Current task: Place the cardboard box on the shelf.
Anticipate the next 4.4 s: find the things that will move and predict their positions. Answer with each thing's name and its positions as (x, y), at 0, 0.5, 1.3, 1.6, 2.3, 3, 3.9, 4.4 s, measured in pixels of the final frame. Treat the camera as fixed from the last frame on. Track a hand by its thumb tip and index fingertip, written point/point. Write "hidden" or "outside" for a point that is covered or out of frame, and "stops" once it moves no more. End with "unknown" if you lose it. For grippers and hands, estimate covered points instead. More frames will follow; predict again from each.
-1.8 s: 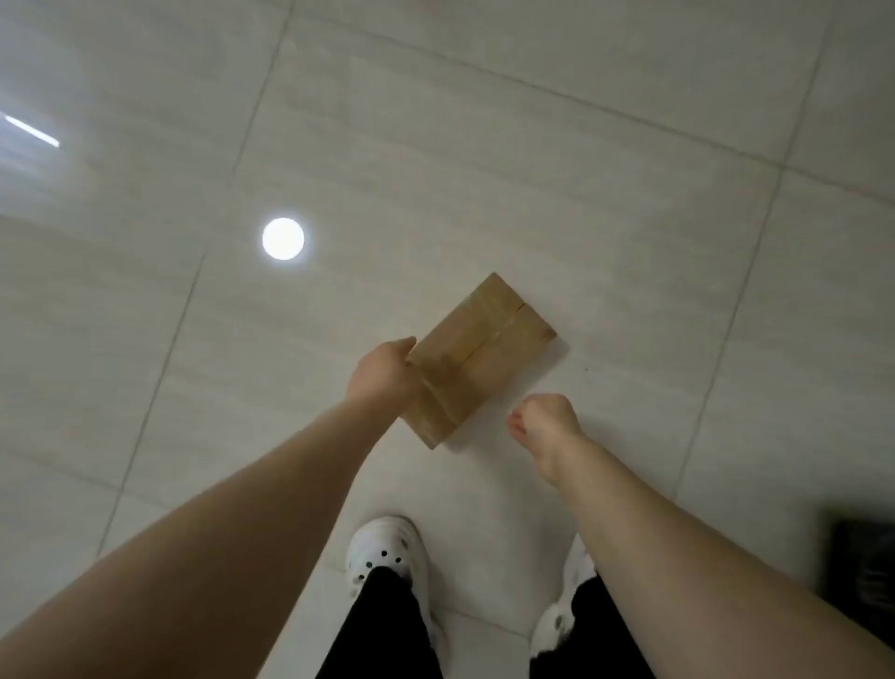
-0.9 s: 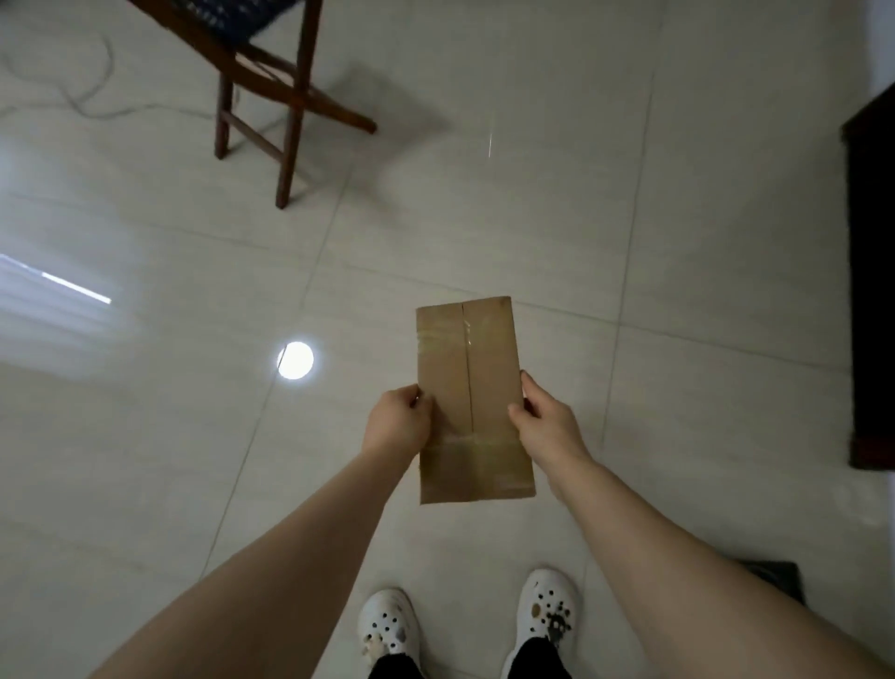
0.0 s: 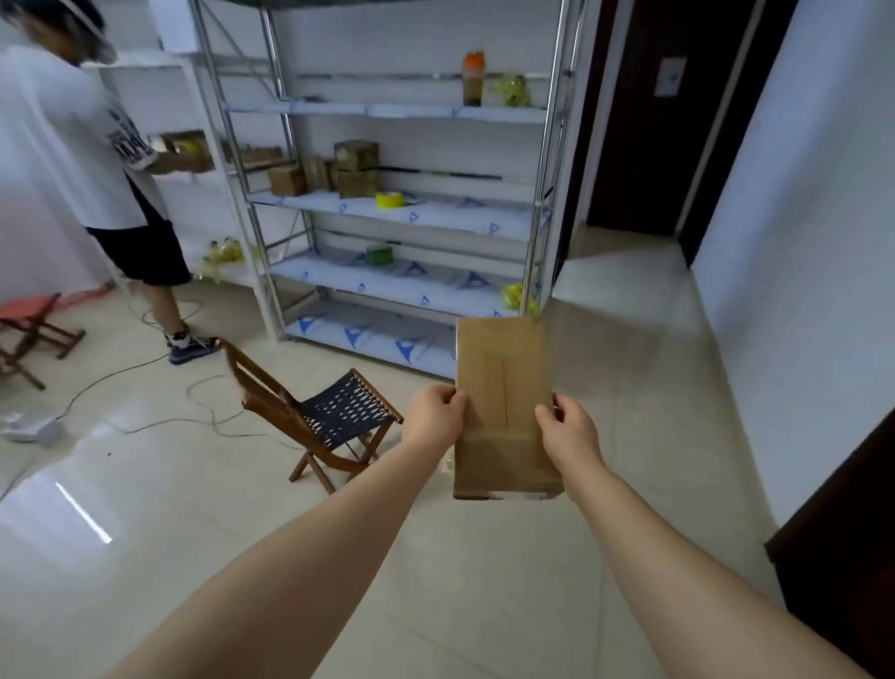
long cardboard box with white shipping label: (503, 407) (466, 295) (447, 214) (422, 197) (357, 180) (287, 166) (236, 151) (250, 171)
left hand: (463, 389)/(465, 391) (437, 273)/(445, 279) (427, 201)/(427, 205) (402, 188)/(403, 192) (341, 176)/(344, 177) (279, 165)/(280, 170) (244, 142)/(243, 159) (244, 160)/(243, 167)
right hand: (542, 402)/(546, 392) (490, 283)/(486, 283) (461, 204)/(456, 205) (434, 187)/(430, 189) (367, 174)/(362, 172) (292, 163)/(292, 154) (245, 157)/(243, 143) (271, 166)/(281, 169)

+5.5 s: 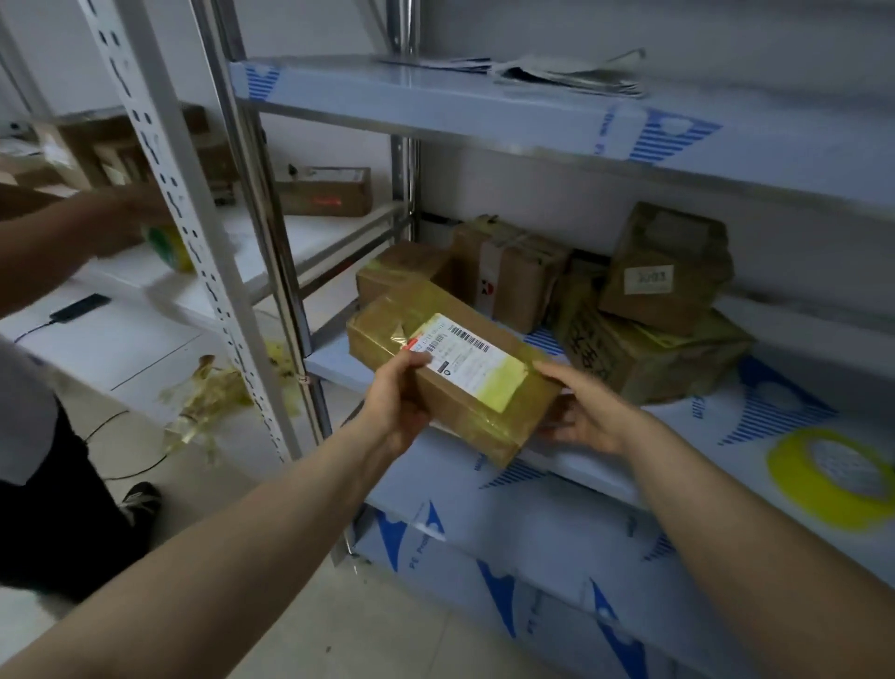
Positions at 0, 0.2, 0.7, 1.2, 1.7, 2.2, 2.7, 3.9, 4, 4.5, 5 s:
long cardboard box with white shipping label: (454, 367) (497, 369) (506, 352) (498, 361) (500, 362) (503, 336) (498, 329) (508, 330) (519, 326) (511, 315) (487, 331)
left hand: (435, 364)/(441, 360) (472, 379)/(470, 375) (417, 313)/(429, 323) (433, 322)/(433, 330) (430, 314)/(433, 328) (435, 296)/(427, 302) (435, 283)/(432, 293) (437, 309)/(446, 275) (459, 305)/(456, 263) (451, 327)/(463, 253) (408, 296)/(411, 310)
right hand: (525, 367)/(523, 379) (567, 389)/(565, 381) (571, 372)/(571, 361) (569, 360)/(569, 362) (572, 371)/(584, 353) (592, 340)/(588, 335) (587, 332)/(583, 331) (596, 357)/(590, 354) (618, 340)/(591, 355) (591, 329)/(575, 331) (546, 348)/(564, 320)

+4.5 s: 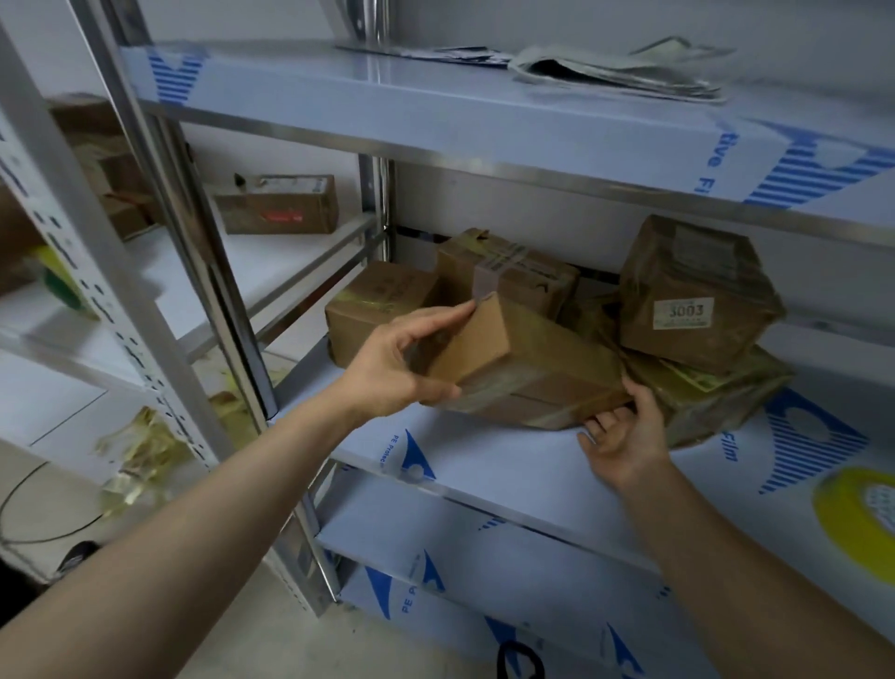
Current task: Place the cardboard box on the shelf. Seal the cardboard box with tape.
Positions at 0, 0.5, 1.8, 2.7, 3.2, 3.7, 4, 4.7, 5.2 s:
long cardboard box with white shipping label: (524, 367) (496, 387) (505, 425) stops
left hand: (457, 395)/(469, 301) (396, 351)/(400, 365) (466, 432)/(429, 396) (461, 428)/(444, 426) (460, 430)/(449, 430) (457, 427)/(441, 426) (459, 424)/(426, 372) (454, 415)/(424, 370) (516, 463)/(487, 367)
right hand: (616, 376)/(593, 374) (571, 408)/(584, 365) (482, 447)/(474, 420) (474, 455)/(472, 422) (474, 457)/(473, 421) (475, 460)/(473, 422) (475, 459)/(473, 422) (473, 463)/(471, 428) (575, 429)/(608, 402)

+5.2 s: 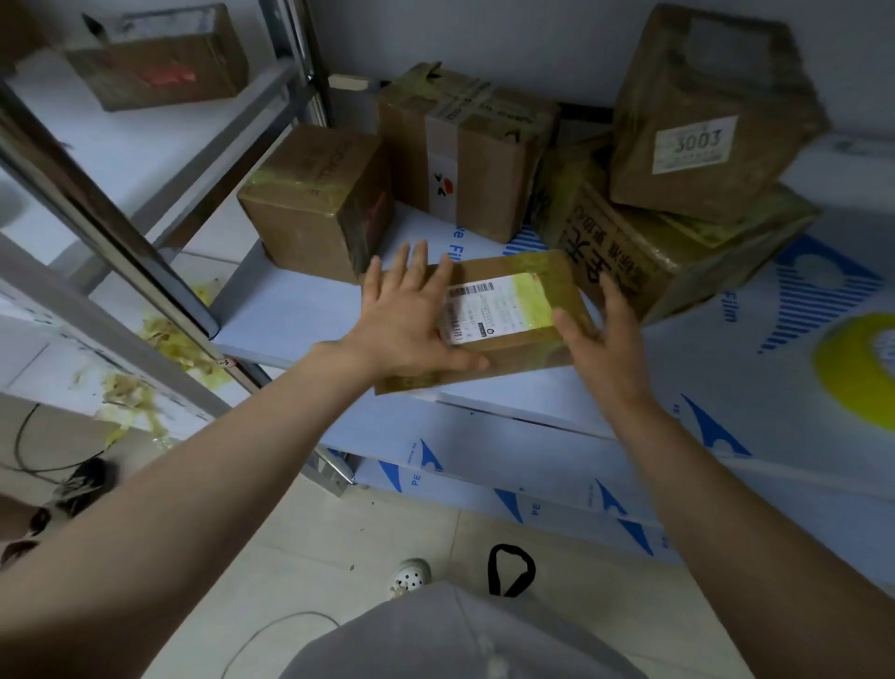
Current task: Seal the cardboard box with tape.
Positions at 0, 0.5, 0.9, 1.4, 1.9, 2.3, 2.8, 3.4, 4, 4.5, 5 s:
long cardboard box with white shipping label: (478, 319) (489, 335) (487, 341) (489, 346) (487, 345) (489, 348) (503, 315) (507, 317) (508, 315) (509, 316) (500, 322)
left hand: (490, 355)/(450, 248) (474, 403)/(512, 254) (538, 412)/(545, 259) (537, 417)/(540, 265) (571, 371)/(575, 282) (573, 362)/(559, 290) (586, 349)/(575, 321) (589, 335)/(584, 308) (587, 297)/(578, 301) (571, 334)/(580, 290) (562, 328)/(578, 287)
right hand: (557, 309)/(597, 273) (576, 319)/(597, 287) (563, 317)/(572, 289) (568, 322)/(572, 293) (598, 309)/(589, 292) (576, 354)/(604, 277) (579, 370)/(634, 256) (581, 376)/(635, 259) (582, 371)/(620, 293) (579, 371)/(614, 276) (572, 369)/(602, 301)

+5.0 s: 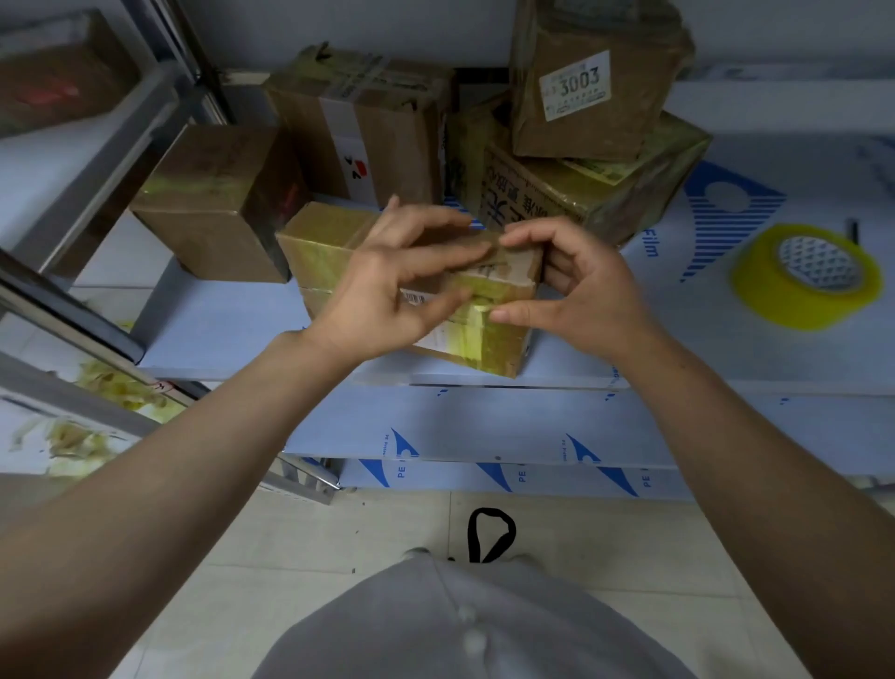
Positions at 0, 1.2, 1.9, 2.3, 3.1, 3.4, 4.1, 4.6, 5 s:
long cardboard box with white shipping label: (411, 288) (393, 309) (395, 310) (394, 309) (393, 311) (394, 310) (412, 312) stops
yellow tape roll: (807, 276) (807, 276) (807, 276) (807, 276) (807, 276) (807, 276) (807, 276) (803, 278) (816, 305)
left hand: (472, 284)/(481, 241) (487, 353)/(455, 244) (490, 344)/(474, 248) (490, 347)/(478, 252) (499, 366)/(480, 252) (497, 376)/(490, 261) (572, 353)/(587, 230) (673, 330)/(666, 256) (739, 282)/(751, 291)
right hand: (490, 323)/(503, 250) (487, 265)/(494, 268) (492, 258)/(494, 255) (502, 302)/(479, 273) (507, 303)/(503, 283) (507, 293)/(506, 258) (738, 314)/(744, 281) (787, 316)/(795, 280) (774, 385)/(811, 360)

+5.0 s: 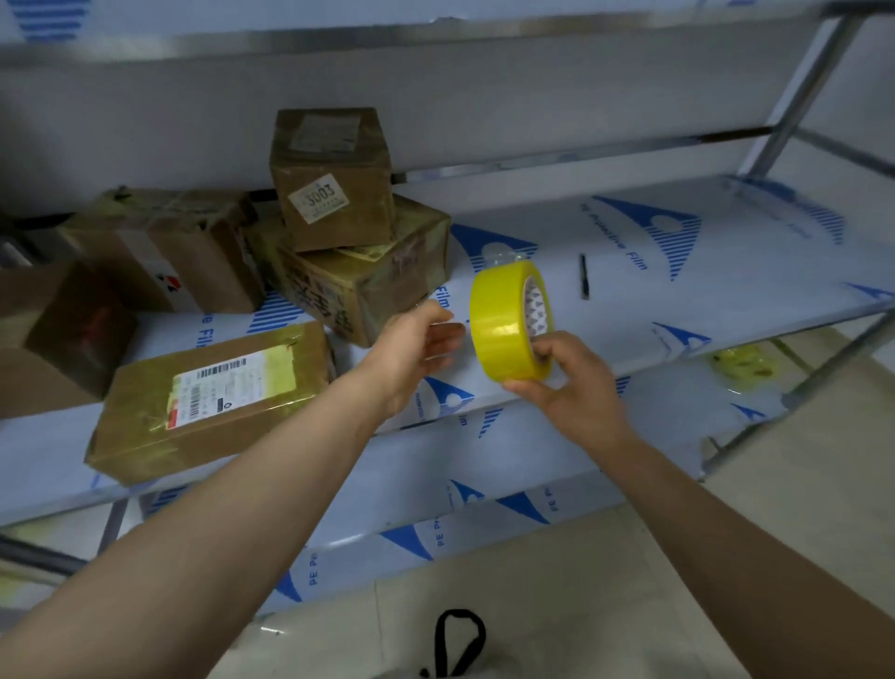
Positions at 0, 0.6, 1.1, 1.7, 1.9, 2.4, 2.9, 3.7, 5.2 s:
long cardboard box with white shipping label: (214, 399) (214, 399) (214, 399) (214, 399) (214, 399) (214, 399) (211, 387) (181, 386) (65, 438)
yellow tape roll: (510, 321) (347, 356) (258, 408) (281, 453) (301, 433) (310, 440) (312, 441) (265, 425) (210, 398)
left hand: (449, 315)/(460, 320) (322, 347)/(349, 283) (267, 311)/(264, 317) (256, 282)/(247, 289) (274, 289)/(269, 295) (295, 312)/(295, 316) (294, 308)/(303, 302) (339, 340)/(313, 308) (225, 421)/(254, 391)
right hand: (503, 384)/(523, 360) (314, 412)/(330, 396) (212, 423)/(211, 413) (169, 414)/(224, 458) (232, 377)/(222, 431) (254, 375)/(244, 427) (252, 377)/(253, 430) (263, 373)/(255, 421) (191, 348)/(183, 375)

